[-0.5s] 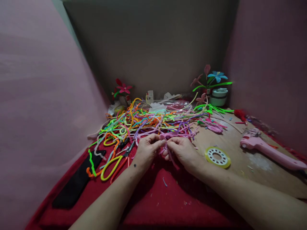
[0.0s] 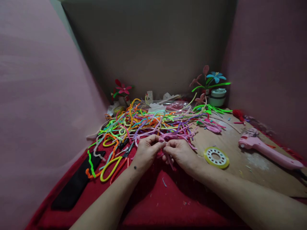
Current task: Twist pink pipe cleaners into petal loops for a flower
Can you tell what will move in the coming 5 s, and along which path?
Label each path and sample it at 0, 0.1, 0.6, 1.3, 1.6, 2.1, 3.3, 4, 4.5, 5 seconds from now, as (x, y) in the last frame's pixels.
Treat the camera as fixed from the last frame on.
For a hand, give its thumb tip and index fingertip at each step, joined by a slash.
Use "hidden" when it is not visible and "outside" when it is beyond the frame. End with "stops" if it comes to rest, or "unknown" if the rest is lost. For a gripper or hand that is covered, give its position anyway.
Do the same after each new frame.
pink pipe cleaner petal loop: (163, 142) (163, 142) (163, 143) (168, 138) (167, 138) (171, 135) (173, 137) (171, 138) (172, 138) (169, 136)
left hand: (166, 142)/(165, 145) (165, 143)/(166, 145) (163, 140)/(164, 145) (169, 137)/(167, 140) (168, 137)/(166, 139) (167, 141)/(166, 142) (167, 146)/(170, 148) (167, 144)/(165, 149) (169, 147)/(168, 147) (161, 138)/(167, 149)
right hand: (164, 149)/(166, 154) (165, 150)/(166, 153) (164, 153)/(164, 156) (165, 143)/(166, 147) (165, 143)/(169, 148) (167, 139)/(168, 140) (168, 143)/(170, 145) (168, 140)/(167, 145) (167, 142)/(173, 145) (166, 140)/(167, 143)

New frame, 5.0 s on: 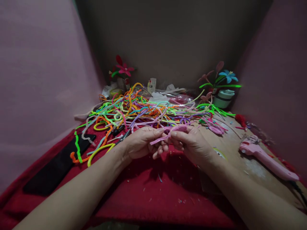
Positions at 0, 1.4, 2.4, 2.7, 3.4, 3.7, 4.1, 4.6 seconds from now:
pink pipe cleaner petal loop: (175, 130) (177, 129) (209, 121) (205, 113) (201, 108) (199, 104) (182, 120) (180, 121)
left hand: (166, 131)/(169, 143) (168, 141)/(166, 149) (204, 122)/(202, 125) (200, 115)/(200, 116) (213, 120)/(211, 122) (190, 110)/(187, 113) (181, 125)/(176, 128) (180, 125)/(175, 132)
right hand: (171, 134)/(171, 137) (170, 132)/(173, 139) (157, 174)/(159, 174) (157, 176)/(160, 176) (159, 173)/(163, 173) (184, 120)/(180, 120) (185, 116)/(177, 113) (182, 121)/(175, 118)

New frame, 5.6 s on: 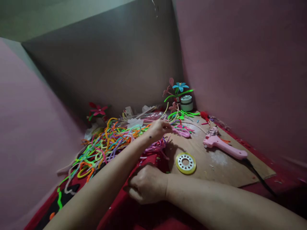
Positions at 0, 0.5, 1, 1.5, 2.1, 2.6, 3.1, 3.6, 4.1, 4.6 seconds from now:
long pink pipe cleaner: hidden hidden hidden (141, 148) (144, 143) (142, 146) (141, 141) (143, 139) (144, 137) (148, 138)
left hand: (173, 130)/(173, 131) (161, 127)/(163, 126) (130, 153)/(133, 153) (132, 154)/(132, 156) (123, 148)/(125, 147) (129, 155)/(131, 158) (121, 155)/(123, 158) (124, 155)/(125, 157) (124, 153)/(125, 155) (124, 156)/(125, 160)
right hand: (126, 190)/(135, 191) (127, 188)/(136, 191) (127, 199)/(136, 201) (129, 182)/(132, 188) (139, 155)/(139, 146) (147, 133)/(143, 137) (161, 119)/(153, 123) (158, 118)/(157, 121) (164, 120)/(164, 118) (167, 121)/(167, 114)

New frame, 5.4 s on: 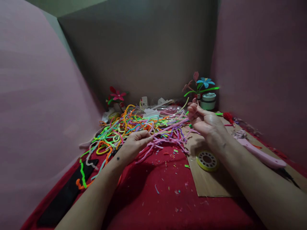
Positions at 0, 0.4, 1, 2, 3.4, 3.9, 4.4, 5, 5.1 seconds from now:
long pink pipe cleaner: (171, 127) (172, 125) (154, 141) (150, 137) (153, 144) (152, 141) (149, 144) stops
left hand: (155, 138)/(151, 145) (158, 141)/(155, 148) (149, 137)/(148, 140) (140, 128)/(140, 127) (154, 135)/(156, 138) (146, 128)/(148, 133) (142, 126)/(143, 130) stops
right hand: (196, 106)/(197, 101) (175, 118)/(171, 118) (158, 141)/(161, 148) (156, 144)/(155, 151) (155, 160)/(158, 163) (158, 151)/(154, 153) (156, 149)/(151, 153) (157, 151)/(155, 149) (156, 152)/(154, 148)

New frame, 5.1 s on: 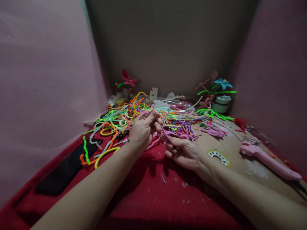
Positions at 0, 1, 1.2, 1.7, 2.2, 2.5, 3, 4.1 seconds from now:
long pink pipe cleaner: (163, 131) (161, 122) (161, 123) (160, 122) (161, 123) (161, 123) (163, 124) (164, 125)
left hand: (159, 111)/(160, 117) (169, 124)/(167, 129) (170, 126)/(167, 133) (169, 125)/(167, 133) (169, 126)/(168, 134) (169, 126)/(168, 134) (172, 128)/(166, 133) (172, 127)/(166, 131)
right hand: (168, 141)/(166, 137) (169, 135)/(165, 138) (168, 134)/(166, 144) (168, 136)/(165, 140) (170, 138)/(169, 146) (170, 138)/(171, 148) (168, 139)/(168, 140) (166, 139)/(169, 144)

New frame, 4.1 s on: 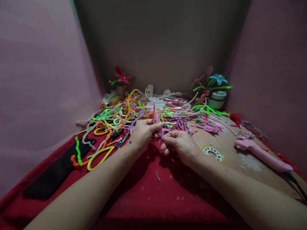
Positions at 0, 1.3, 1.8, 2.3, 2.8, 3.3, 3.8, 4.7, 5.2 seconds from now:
long pink pipe cleaner: (158, 123) (162, 121) (168, 124) (160, 136) (161, 127) (167, 122) (168, 127) (164, 132) (164, 131)
left hand: (166, 124)/(161, 129) (165, 128)/(164, 131) (164, 133)/(162, 137) (166, 133)/(162, 135) (168, 129)/(166, 132) (167, 127)/(162, 132) (165, 130)/(168, 132) (164, 129)/(165, 132) (164, 129)/(163, 133)
right hand: (160, 137)/(163, 141) (164, 131)/(166, 136) (165, 138)/(169, 143) (169, 135)/(168, 140) (168, 131)/(168, 137) (165, 132)/(166, 141) (167, 131)/(169, 139) (165, 135)/(169, 144) (165, 133)/(166, 143)

